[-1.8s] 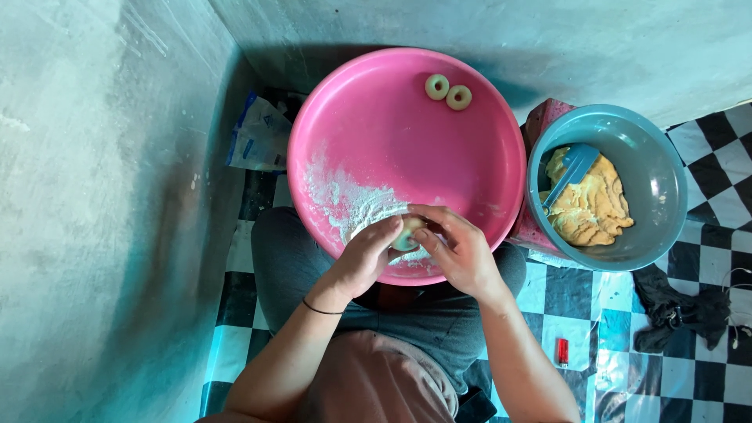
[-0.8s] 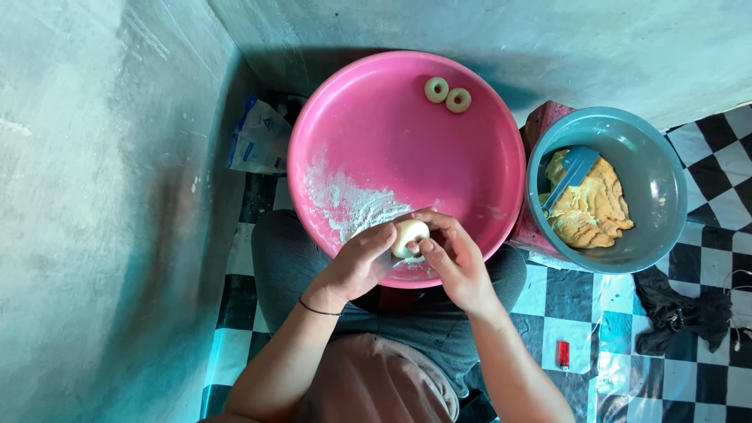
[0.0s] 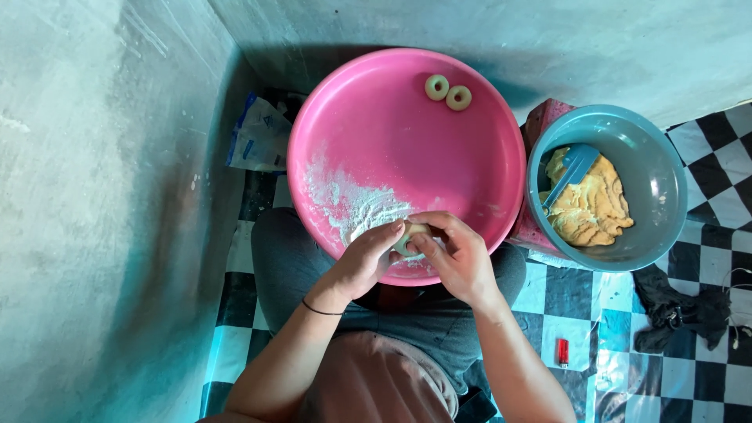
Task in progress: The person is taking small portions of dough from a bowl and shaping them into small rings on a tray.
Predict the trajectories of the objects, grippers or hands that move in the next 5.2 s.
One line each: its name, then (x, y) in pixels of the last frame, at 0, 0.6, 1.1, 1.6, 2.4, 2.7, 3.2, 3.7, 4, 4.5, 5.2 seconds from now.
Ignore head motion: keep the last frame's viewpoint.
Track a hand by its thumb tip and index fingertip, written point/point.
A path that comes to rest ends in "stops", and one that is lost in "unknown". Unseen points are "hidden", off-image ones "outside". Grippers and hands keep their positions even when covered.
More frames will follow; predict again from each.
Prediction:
pale dough ring: (411, 239) (410, 243) (408, 243) (411, 242) (393, 221) (395, 223) (394, 221) (385, 221) (388, 222) (395, 227) (401, 234)
left hand: (403, 222)/(420, 233) (404, 221)/(424, 236) (394, 216)/(421, 234) (399, 215)/(431, 233) (377, 196)/(403, 186) (381, 202)/(403, 187) (377, 201)/(400, 184) (367, 199)/(390, 182) (367, 199)/(391, 185) (382, 207)/(404, 190) (377, 203)/(416, 201)
right hand: (412, 242)/(410, 222) (416, 244)/(412, 226) (424, 239)/(414, 224) (419, 245)/(415, 224) (401, 254)/(399, 224) (396, 252)/(398, 221) (387, 256)/(390, 216) (394, 252)/(390, 218) (395, 253)/(396, 216) (384, 249)/(395, 228) (389, 247)/(403, 235)

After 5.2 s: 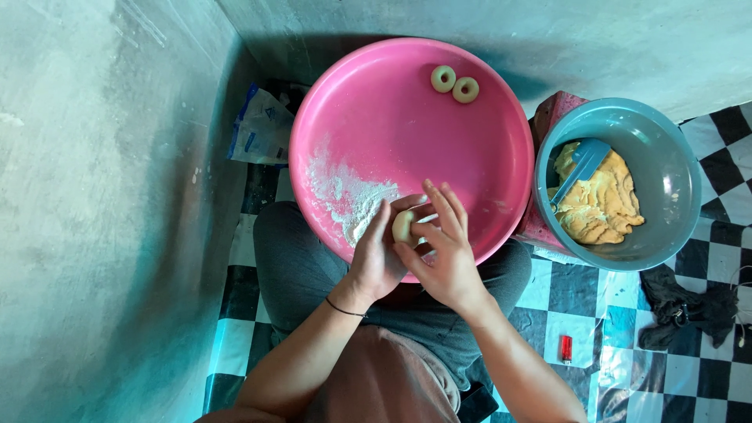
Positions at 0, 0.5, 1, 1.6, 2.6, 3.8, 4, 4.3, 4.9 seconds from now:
left hand: (382, 198)/(421, 195) (391, 197)/(412, 188) (378, 199)/(407, 204) (382, 202)/(417, 186) (385, 200)/(419, 184) (394, 191)/(434, 196) (396, 197)/(433, 204) (393, 195)/(423, 194) (384, 194)/(416, 199)
right hand: (394, 243)/(407, 231) (418, 245)/(424, 221) (390, 248)/(395, 231) (420, 258)/(418, 208) (399, 260)/(401, 224) (423, 234)/(409, 213) (414, 241)/(406, 214) (412, 249)/(409, 227) (405, 248)/(401, 233)

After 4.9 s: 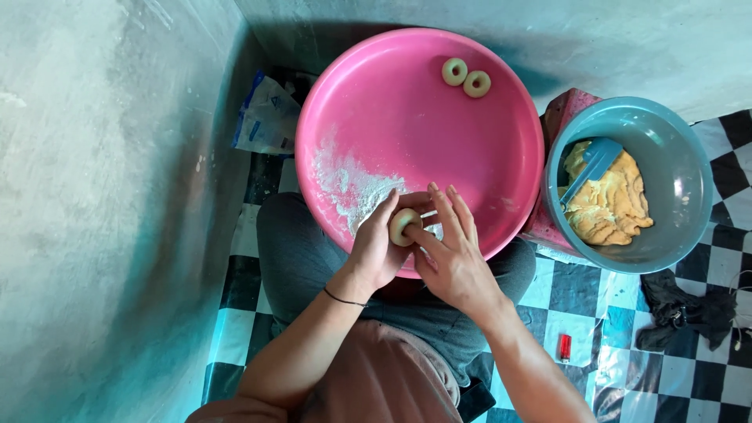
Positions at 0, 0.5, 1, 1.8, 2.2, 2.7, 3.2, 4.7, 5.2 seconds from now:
left hand: (391, 188)/(424, 194) (405, 201)/(431, 208) (387, 194)/(414, 188) (411, 202)/(447, 186) (394, 195)/(425, 191) (405, 203)/(426, 210) (391, 199)/(403, 212) (390, 192)/(422, 176) (392, 190)/(429, 175)
right hand: (412, 244)/(408, 228) (404, 245)/(413, 230) (435, 244)/(440, 207) (437, 229)/(423, 201) (423, 254)/(421, 233) (419, 252)/(409, 232) (409, 262)/(400, 229) (396, 275)/(392, 227) (407, 271)/(409, 224)

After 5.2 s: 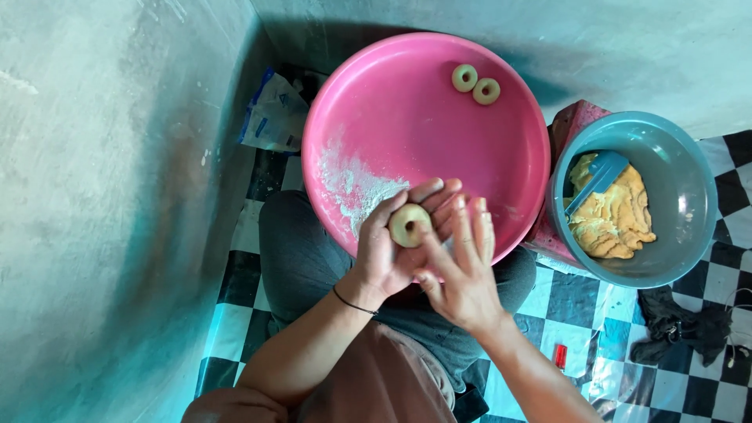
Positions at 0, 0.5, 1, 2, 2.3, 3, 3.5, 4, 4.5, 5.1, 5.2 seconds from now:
pale dough ring: (410, 226) (412, 232) (409, 231) (415, 236) (421, 230) (407, 230) (396, 218) (405, 221) (412, 228) stops
left hand: (400, 192)/(438, 178) (410, 204)/(440, 198) (410, 206)/(433, 196) (415, 217)/(435, 176) (392, 191)/(436, 192) (398, 203)/(422, 196) (379, 189)/(406, 177) (391, 195)/(416, 183) (402, 199)/(428, 196) (400, 194)/(429, 192) (406, 194)/(436, 194)
right hand: (412, 273)/(416, 226) (415, 250)/(413, 231) (429, 254)/(411, 234) (421, 243)/(431, 218) (406, 247)/(410, 237) (407, 245)/(408, 234) (407, 262)/(410, 222) (398, 282)/(389, 233) (409, 272)/(402, 229) (397, 269)/(393, 229) (408, 259)/(404, 222)

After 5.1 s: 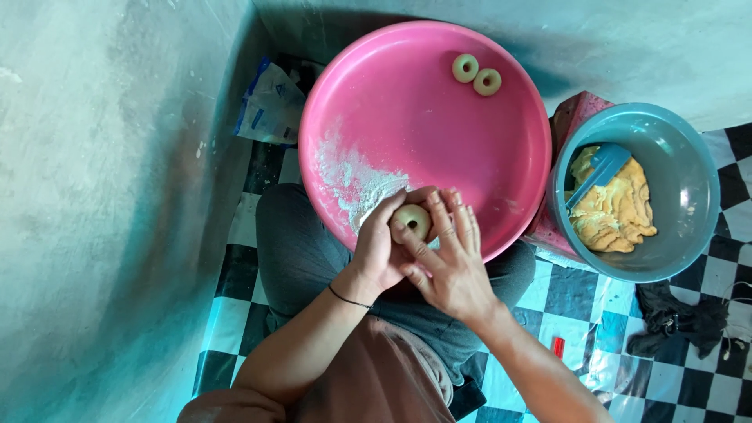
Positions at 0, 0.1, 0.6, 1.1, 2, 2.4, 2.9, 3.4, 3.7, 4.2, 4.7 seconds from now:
left hand: (402, 189)/(431, 187) (407, 189)/(438, 189) (408, 191)/(439, 192) (400, 188)/(431, 180) (397, 186)/(430, 181) (403, 190)/(429, 187) (399, 190)/(425, 190) (391, 186)/(420, 172) (389, 183)/(419, 171) (395, 188)/(425, 178) (403, 200)/(428, 183)
right hand: (398, 265)/(394, 224) (409, 255)/(405, 217) (402, 253)/(403, 214) (396, 260)/(395, 218) (412, 255)/(410, 224) (407, 245)/(409, 222) (415, 242)/(415, 221) (397, 250)/(393, 224) (406, 242)/(406, 223) (411, 240)/(410, 227) (399, 241)/(408, 224)

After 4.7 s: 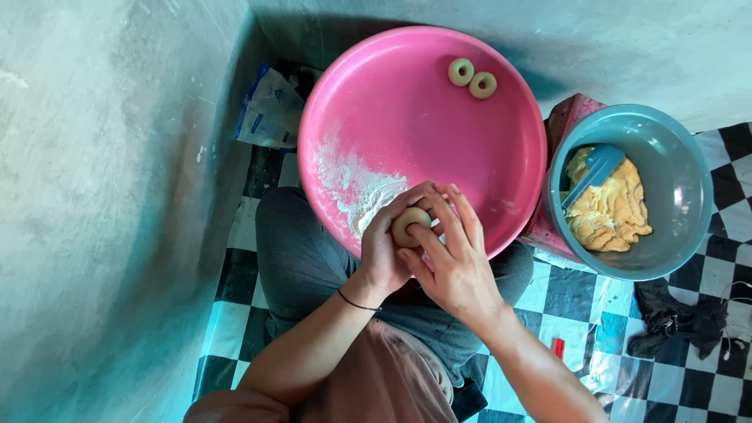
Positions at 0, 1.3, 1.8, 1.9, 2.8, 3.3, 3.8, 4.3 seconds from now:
pale dough ring: (411, 227) (416, 228) (419, 234) (419, 227) (407, 219) (409, 221) (398, 214) (406, 216)
left hand: (403, 202)/(428, 186) (408, 189)/(447, 184) (410, 192)/(444, 197) (399, 184)/(440, 187) (392, 189)/(421, 181) (386, 188)/(424, 186) (376, 182)/(403, 182) (386, 183)/(413, 184)
right hand: (400, 242)/(408, 226) (417, 230)/(426, 202) (418, 236)/(415, 208) (425, 229)/(422, 208) (404, 236)/(410, 221) (401, 239)/(408, 221) (408, 262)/(410, 222) (401, 277)/(398, 229)

